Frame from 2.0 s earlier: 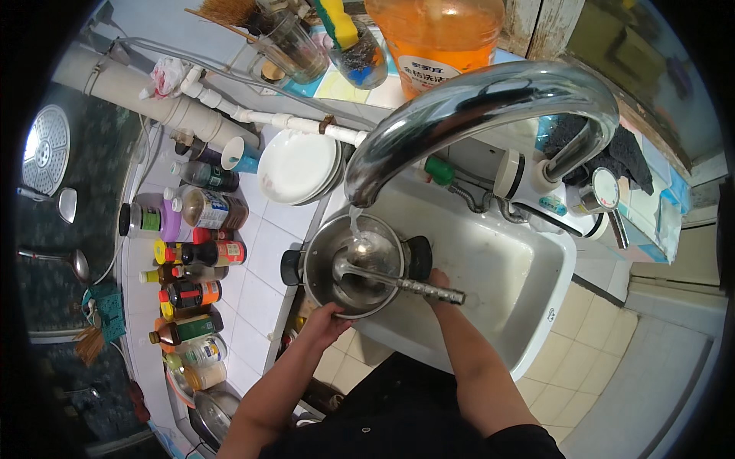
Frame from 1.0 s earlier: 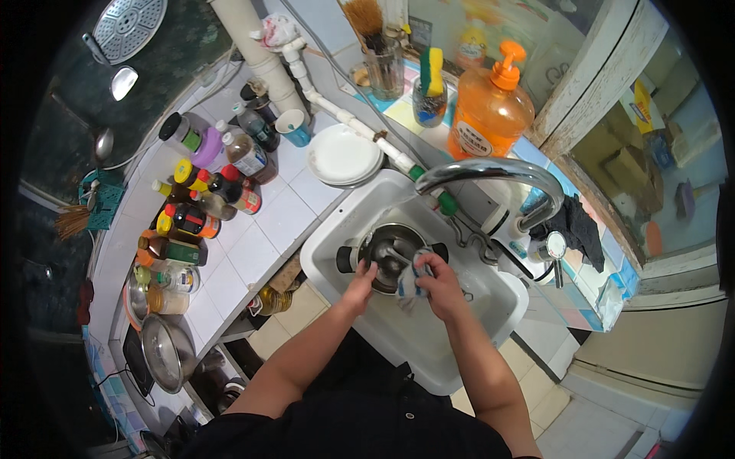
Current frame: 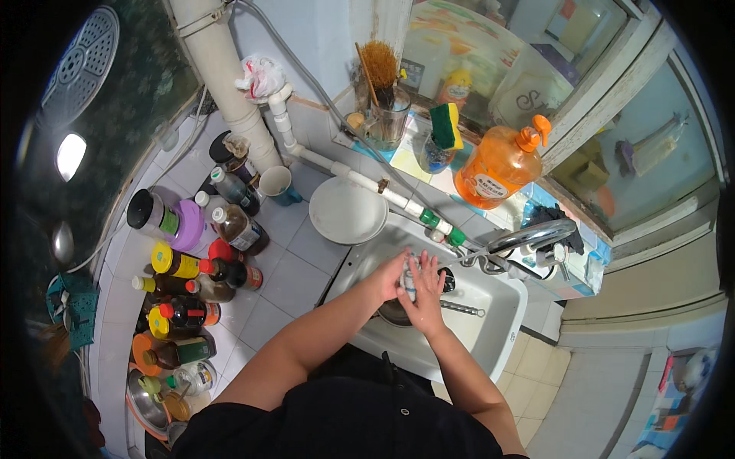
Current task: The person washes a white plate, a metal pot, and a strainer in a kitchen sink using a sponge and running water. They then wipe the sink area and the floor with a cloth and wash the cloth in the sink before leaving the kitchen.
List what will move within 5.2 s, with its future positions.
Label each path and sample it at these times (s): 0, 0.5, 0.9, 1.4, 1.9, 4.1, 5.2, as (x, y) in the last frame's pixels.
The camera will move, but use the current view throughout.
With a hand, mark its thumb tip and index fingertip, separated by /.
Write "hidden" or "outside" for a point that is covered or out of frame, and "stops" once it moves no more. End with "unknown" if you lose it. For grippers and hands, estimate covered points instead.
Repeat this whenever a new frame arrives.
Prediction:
white plates: (348, 209) (348, 209) (348, 209) (348, 209) (344, 215) (414, 284) (417, 306)
left hand: (413, 250)/(430, 258) (412, 265)/(419, 270) (340, 236)/(330, 240) (326, 226)/(314, 207) (325, 241)/(309, 216) (383, 279)/(377, 269) (411, 277)/(409, 270)
right hand: (405, 286)/(417, 257) (421, 264)/(410, 263) (414, 267)/(413, 265) (374, 222)/(388, 216) (373, 236)/(387, 219) (439, 292)/(433, 285) (442, 327)/(437, 308)

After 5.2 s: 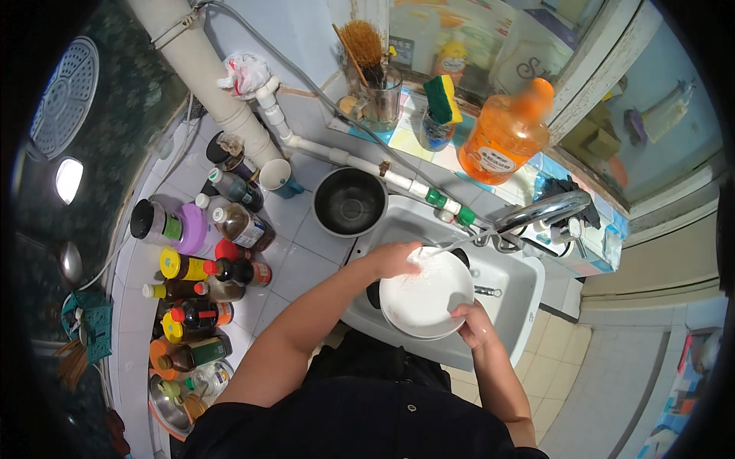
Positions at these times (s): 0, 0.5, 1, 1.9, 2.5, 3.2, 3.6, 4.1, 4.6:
white plates: (426, 293) (421, 278) (434, 284) (466, 295) (420, 318) (366, 449) outside outside outside
dark metal bowl: (350, 202) (350, 202) (356, 207) (351, 312) (348, 423) outside outside stops
left hand: (420, 261)/(418, 254) (363, 236)/(366, 239) (344, 233)/(347, 234) (349, 343)/(344, 333) (368, 432)/(363, 424) outside outside outside outside
right hand: (455, 312)/(450, 292) (448, 295)/(449, 271) (462, 293)/(458, 264) (490, 287)/(485, 270) (442, 324)/(434, 313) (372, 446)/(369, 437) (371, 455)/(368, 448) outside outside

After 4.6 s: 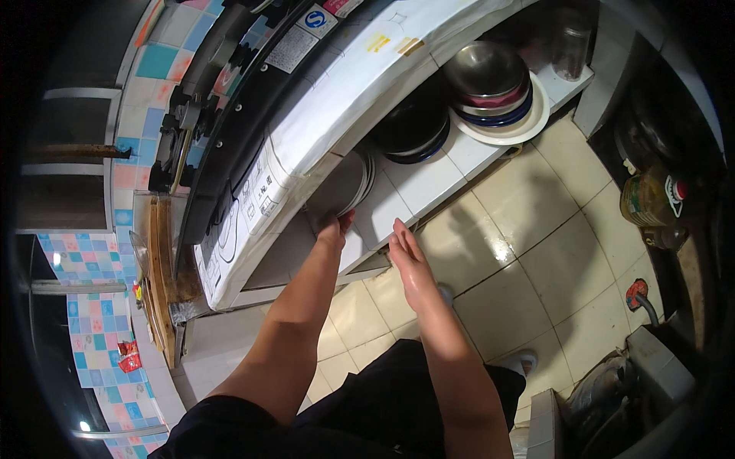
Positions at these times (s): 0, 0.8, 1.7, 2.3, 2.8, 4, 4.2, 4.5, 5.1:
left hand: (333, 210)/(340, 204) (512, 417)/(513, 420) unknown
right hand: (394, 237)/(398, 222) outside unknown

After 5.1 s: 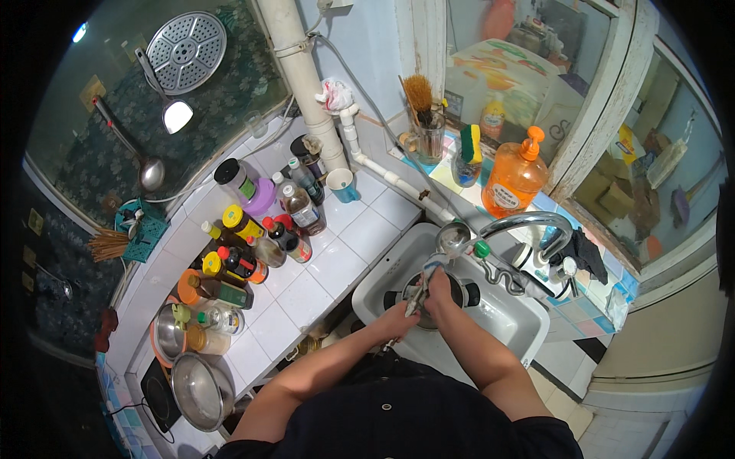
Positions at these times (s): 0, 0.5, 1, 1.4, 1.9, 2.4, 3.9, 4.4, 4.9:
steel ladle: (427, 275) (426, 268) (424, 278) (417, 253) (403, 267) (370, 270) (189, 72) (208, 87) (202, 81)
blue and white striped cloth: (427, 279) (418, 290) (444, 259) (414, 276) (423, 283) (442, 277) (446, 287) (452, 296) (444, 305)
left hand: (419, 318)/(418, 314) (429, 310)/(424, 304) (411, 319)/(402, 311) (423, 301)/(419, 294) (409, 279)/(403, 266) (379, 272)/(364, 268) (191, 80)/(199, 82) (202, 93)/(200, 91) (377, 284)/(380, 272)
right hand: (435, 265)/(425, 270) (421, 288)/(415, 290) (453, 241)/(444, 237) (412, 278)/(406, 270) (430, 291)/(416, 278) (447, 280)/(446, 274) (443, 282)/(452, 276) (446, 300)/(450, 290) (443, 311)/(449, 302)

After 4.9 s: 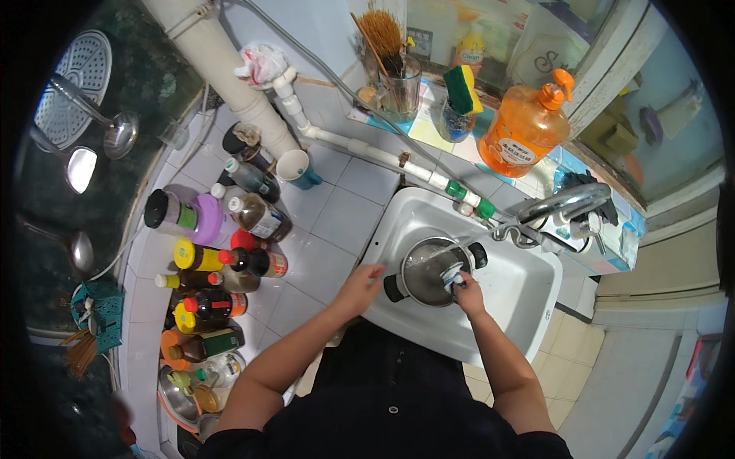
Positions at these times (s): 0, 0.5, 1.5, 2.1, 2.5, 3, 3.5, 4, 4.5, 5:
blue and white striped cloth: (452, 275) (431, 268) (413, 270) (437, 259) (452, 252) (470, 243) (459, 266) (448, 286) (447, 280) (447, 272)
left hand: (379, 282)/(378, 265) (397, 280)/(393, 282) (402, 275)/(402, 279) (410, 274)/(410, 280) (409, 273)/(410, 282) (410, 271)/(410, 278) (410, 271)/(409, 278) (411, 270)/(411, 276) (411, 271)/(412, 277) (412, 270)/(416, 268)
right hand: (454, 283)/(456, 271) (431, 295)/(428, 280) (412, 278)/(416, 284) (442, 251)/(448, 245) (431, 282)/(431, 274) (464, 258)/(455, 249) (428, 291)/(425, 278) (441, 302)/(448, 289) (438, 281)/(436, 273) (426, 284)/(417, 292)

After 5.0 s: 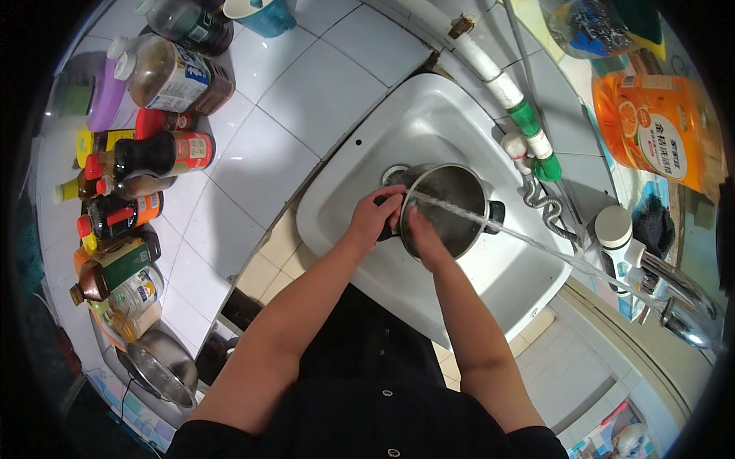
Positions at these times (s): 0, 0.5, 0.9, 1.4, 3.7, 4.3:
steel pot with black handles: (443, 212) (414, 215) (418, 218) stops
blue and white striped cloth: (438, 202) (442, 193) (383, 229) hidden (391, 208) (419, 229)
left hand: (397, 195)/(403, 191) (386, 202)/(387, 195) (376, 198)/(378, 194) (376, 212)/(378, 208) (367, 205)/(367, 205) (369, 203)/(368, 202)
right hand: (409, 214)/(394, 220) (443, 213)/(438, 196) (381, 230)/(379, 225) (412, 179)/(396, 174) (377, 237)/(380, 218) (416, 253)/(418, 249)

